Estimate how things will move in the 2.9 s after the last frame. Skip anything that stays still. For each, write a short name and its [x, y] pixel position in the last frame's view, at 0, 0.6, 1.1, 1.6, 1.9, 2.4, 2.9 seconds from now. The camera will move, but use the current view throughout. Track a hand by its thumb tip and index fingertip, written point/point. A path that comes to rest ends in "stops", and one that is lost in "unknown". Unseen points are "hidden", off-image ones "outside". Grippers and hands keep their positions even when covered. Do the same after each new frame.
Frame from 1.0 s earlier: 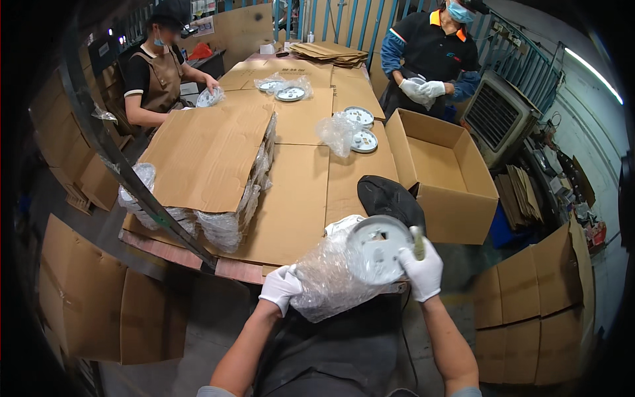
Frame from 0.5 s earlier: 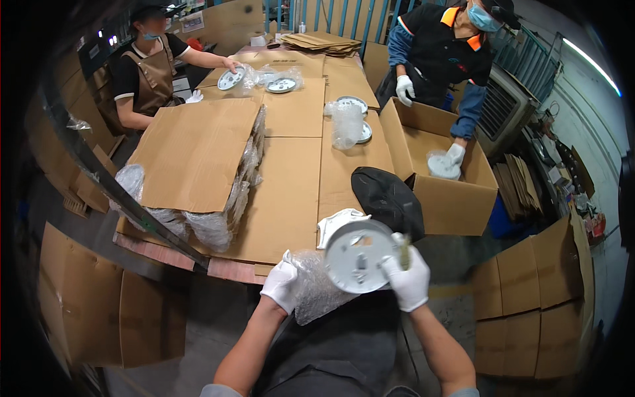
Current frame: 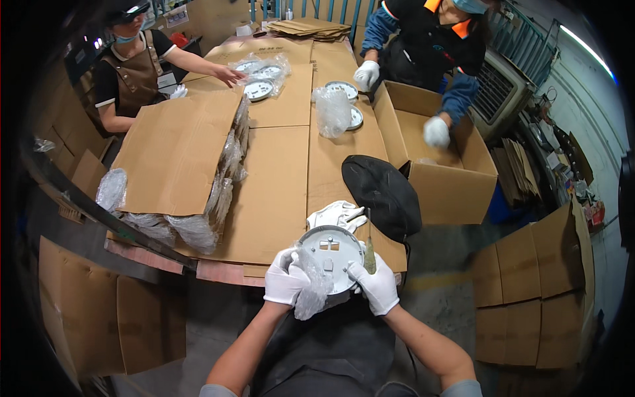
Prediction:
round gray metal plate: [328, 259] [326, 246] [325, 244] [320, 247] stops
clear bubble wrap bag: [312, 285] [307, 265] [301, 261] [291, 260] [295, 259] [300, 258] [299, 263]
metal file with yellow-green handle: [369, 248] [371, 253] [365, 253] [364, 257] [364, 255] [364, 255] [356, 262]
left hand: [299, 258]/[301, 252] [310, 230]/[315, 221] [309, 227]/[320, 220] [303, 224]/[310, 220] [299, 225]/[311, 220] [302, 226]/[314, 219] [295, 235]/[301, 232]
right hand: [354, 263]/[360, 248] [384, 264]/[387, 251] [376, 261]/[384, 255] [375, 265]/[375, 251] [376, 262]/[377, 251] [374, 261]/[380, 254] [362, 273]/[366, 260]

